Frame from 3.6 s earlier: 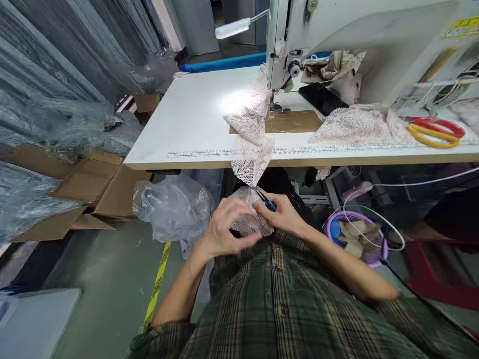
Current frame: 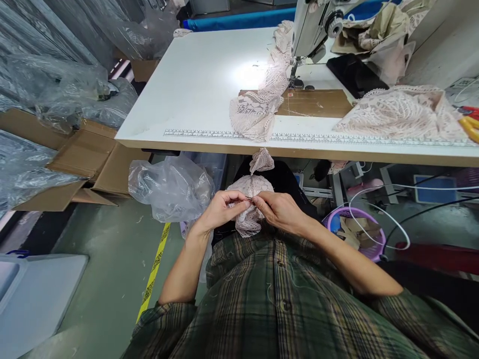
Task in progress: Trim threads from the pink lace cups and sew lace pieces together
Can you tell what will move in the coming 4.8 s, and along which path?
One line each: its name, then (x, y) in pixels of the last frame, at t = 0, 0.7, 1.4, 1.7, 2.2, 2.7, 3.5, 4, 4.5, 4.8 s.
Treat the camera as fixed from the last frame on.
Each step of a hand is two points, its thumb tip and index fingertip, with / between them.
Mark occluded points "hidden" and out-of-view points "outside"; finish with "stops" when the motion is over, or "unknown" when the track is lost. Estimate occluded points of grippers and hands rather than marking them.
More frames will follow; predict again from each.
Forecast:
blue thread snips: hidden hidden (278, 187) (253, 214) (275, 191) (275, 168) hidden hidden hidden hidden
pink lace cup: (249, 211) (243, 201) (205, 178) (221, 216) (244, 195) (256, 206) hidden hidden hidden hidden
pink lace cup: (261, 161) (261, 161) (261, 161) (261, 161) (261, 161) (260, 166) (253, 215) (248, 212) (230, 201) (248, 202)
pink lace cup: (254, 115) (254, 115) (254, 115) (254, 115) (254, 115) (254, 115) (244, 158) (256, 166) stops
left hand: (253, 205)/(249, 210) (250, 198)/(245, 204) (215, 186)/(218, 176) (226, 221)/(233, 210) (231, 196)/(233, 185) (263, 183)/(261, 187) (253, 199)/(253, 200) (247, 193)/(248, 198) (237, 173)/(235, 173) (247, 165)/(240, 165)
right hand: (253, 200)/(260, 212) (251, 191)/(258, 204) (268, 187)/(267, 181) (240, 234)/(230, 205) (263, 193)/(263, 192) (258, 170)/(265, 166) (264, 190)/(263, 208) (252, 187)/(254, 203) (259, 180)/(255, 193) (264, 176)/(260, 188)

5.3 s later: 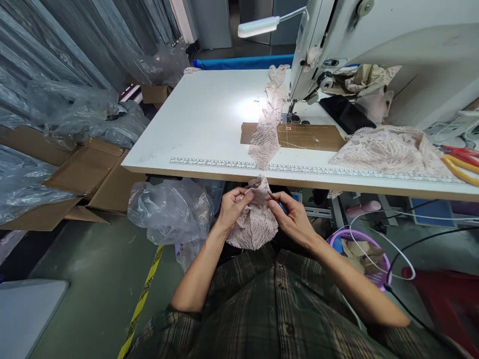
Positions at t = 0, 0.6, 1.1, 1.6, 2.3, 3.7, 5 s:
blue thread snips: (281, 205) (275, 250) hidden hidden (282, 216) (292, 201) (281, 237)
pink lace cup: (258, 194) (255, 257) (255, 246) (248, 232) (213, 216) (247, 228) hidden
pink lace cup: (264, 145) (259, 181) (256, 174) (256, 174) (256, 174) (256, 174) (256, 246)
pink lace cup: hidden hidden hidden hidden hidden (264, 139) (264, 192)
chain of pink lace pieces: (275, 95) (277, 107) (275, 104) (275, 104) (275, 104) (275, 104) (279, 105)
left hand: (256, 196)/(252, 197) (255, 236)/(264, 225) (253, 226)/(257, 225) (252, 222)/(251, 230) (224, 209)/(225, 200) (225, 202)/(226, 196) (259, 233)/(256, 231)
right hand: (268, 204)/(265, 205) (262, 257)/(254, 256) (258, 217)/(267, 233) (254, 215)/(258, 229) (268, 217)/(270, 209) (278, 198)/(275, 196) (270, 239)/(264, 237)

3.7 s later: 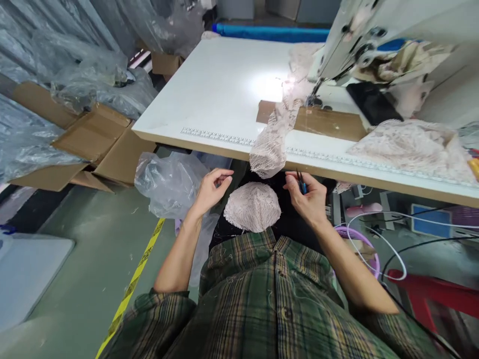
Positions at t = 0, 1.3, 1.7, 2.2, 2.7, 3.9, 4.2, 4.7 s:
blue thread snips: (302, 184) (286, 217) (289, 207) (292, 197) (295, 188) hidden hidden (268, 220)
pink lace cup: (268, 153) (260, 223) (254, 219) (255, 210) (259, 210) hidden hidden hidden
pink lace cup: (283, 116) (279, 167) (279, 166) (279, 166) (278, 162) (261, 230) (256, 225) (255, 223)
pink lace cup: hidden (295, 121) (293, 123) (293, 123) (293, 124) (273, 171) (277, 156) (277, 156)
chain of pink lace pieces: (299, 72) (310, 74) (307, 73) (307, 73) (308, 69) (298, 69) stops
left hand: (231, 180)/(233, 175) (265, 211)/(260, 210) (263, 209)/(261, 211) (262, 208)/(254, 214) (277, 181)/(269, 187) (260, 211)/(261, 212) (258, 207)/(259, 212) (258, 210)/(255, 214)
right hand: (288, 179)/(284, 179) (275, 218)/(268, 216) (264, 200)/(269, 217) (262, 201)/(267, 216) (282, 183)/(278, 183) (265, 201)/(265, 219) (265, 200)/(259, 212) (251, 225)/(258, 225)

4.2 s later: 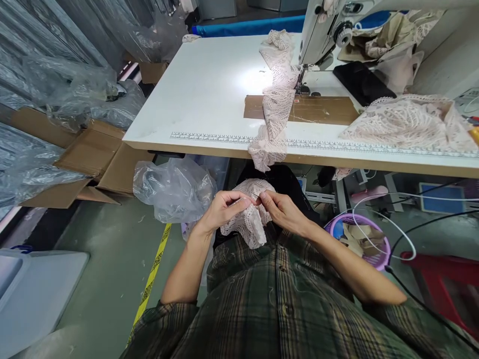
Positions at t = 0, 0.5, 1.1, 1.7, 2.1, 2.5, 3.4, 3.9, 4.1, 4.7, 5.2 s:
blue thread snips: hidden (265, 215) (286, 197) (290, 222) (286, 194) (279, 194) (276, 174) (274, 241) (276, 241) hidden hidden
pink lace cup: (250, 221) (250, 219) (208, 199) (261, 230) (263, 208) (248, 206) (256, 207) hidden hidden hidden hidden
pink lace cup: (266, 149) (266, 149) (266, 149) (266, 149) (266, 149) (266, 149) (263, 154) (253, 225) (252, 235) (246, 220) (246, 215)
pink lace cup: (277, 110) (277, 110) (277, 110) (277, 110) (277, 110) (277, 110) (276, 111) (268, 150) stops
left hand: (253, 203)/(255, 208) (253, 206)/(252, 211) (220, 204)/(222, 193) (237, 199)/(240, 190) (234, 197)/(233, 196) (219, 181)/(222, 179) (257, 198)/(258, 185) (249, 196)/(262, 190) (261, 213)/(262, 214) (254, 208)/(257, 210) (252, 207)/(250, 215)
right hand: (259, 195)/(256, 208) (249, 222)/(257, 221) (271, 198)/(272, 192) (272, 226)/(278, 235) (264, 200)/(278, 209) (264, 195)/(266, 198) (261, 170)/(263, 170) (254, 246)/(259, 252) (259, 246)/(264, 251) (258, 192)/(263, 208) (250, 201)/(255, 215)

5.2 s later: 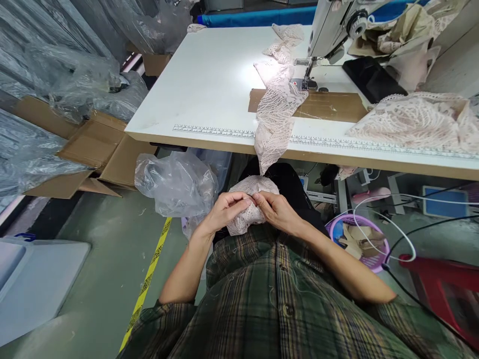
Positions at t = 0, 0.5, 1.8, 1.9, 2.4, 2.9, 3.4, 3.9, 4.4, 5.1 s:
blue thread snips: hidden hidden (282, 206) (288, 201) (281, 199) (274, 197) (276, 220) (279, 192) (287, 191) (288, 193)
pink lace cup: (247, 210) (254, 203) hidden hidden hidden hidden hidden hidden hidden hidden
pink lace cup: (271, 143) (272, 141) (262, 213) (266, 212) (265, 207) (257, 209) (265, 247) (246, 224) (252, 209) (253, 207)
pink lace cup: (281, 102) (281, 102) (272, 146) (275, 141) stops
left hand: (253, 203)/(251, 211) (264, 169)/(264, 173) (267, 198)/(267, 198) (266, 197)/(264, 197) (260, 193)/(258, 196) (260, 193)/(258, 197) (241, 193)/(239, 182) (253, 192)/(261, 193) (246, 200)/(250, 191) (246, 194)/(247, 197)
right hand: (252, 196)/(257, 211) (290, 187)/(274, 202) (265, 208)/(269, 216) (274, 197)/(271, 209) (267, 180)/(266, 196) (258, 200)/(259, 199) (257, 232)/(256, 237) (259, 200)/(268, 199) (271, 192)/(281, 197) (273, 195)/(284, 200)

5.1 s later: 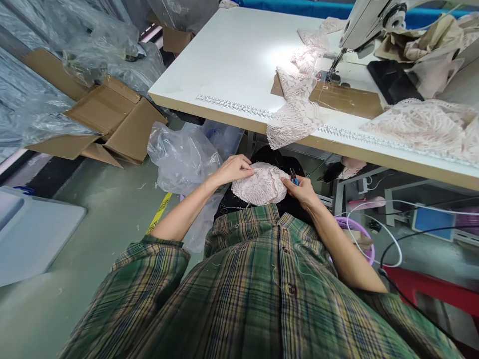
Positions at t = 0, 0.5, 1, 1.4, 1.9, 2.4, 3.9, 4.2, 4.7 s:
blue thread snips: (294, 178) (295, 179) (297, 176) (296, 179) (312, 176) (299, 155) (287, 185) (286, 202) hidden
pink lace cup: (293, 123) (293, 123) (293, 123) (293, 123) (293, 123) (300, 115) (268, 179) (270, 190) (263, 193)
pink lace cup: (295, 85) (295, 85) (295, 85) (295, 85) (295, 85) (295, 85) (281, 115) (281, 129) (276, 130)
chain of pink lace pieces: (312, 47) (312, 47) (312, 47) (312, 47) (312, 47) (312, 47) (317, 51) (320, 61) (314, 63)
right hand: (280, 177)/(288, 186) (281, 177)/(288, 187) (285, 176)/(289, 183) (285, 178)/(286, 184) (305, 171)/(301, 173) (294, 146)/(280, 149) (270, 186)/(278, 191) (269, 202)/(273, 205) (274, 167)/(269, 187)

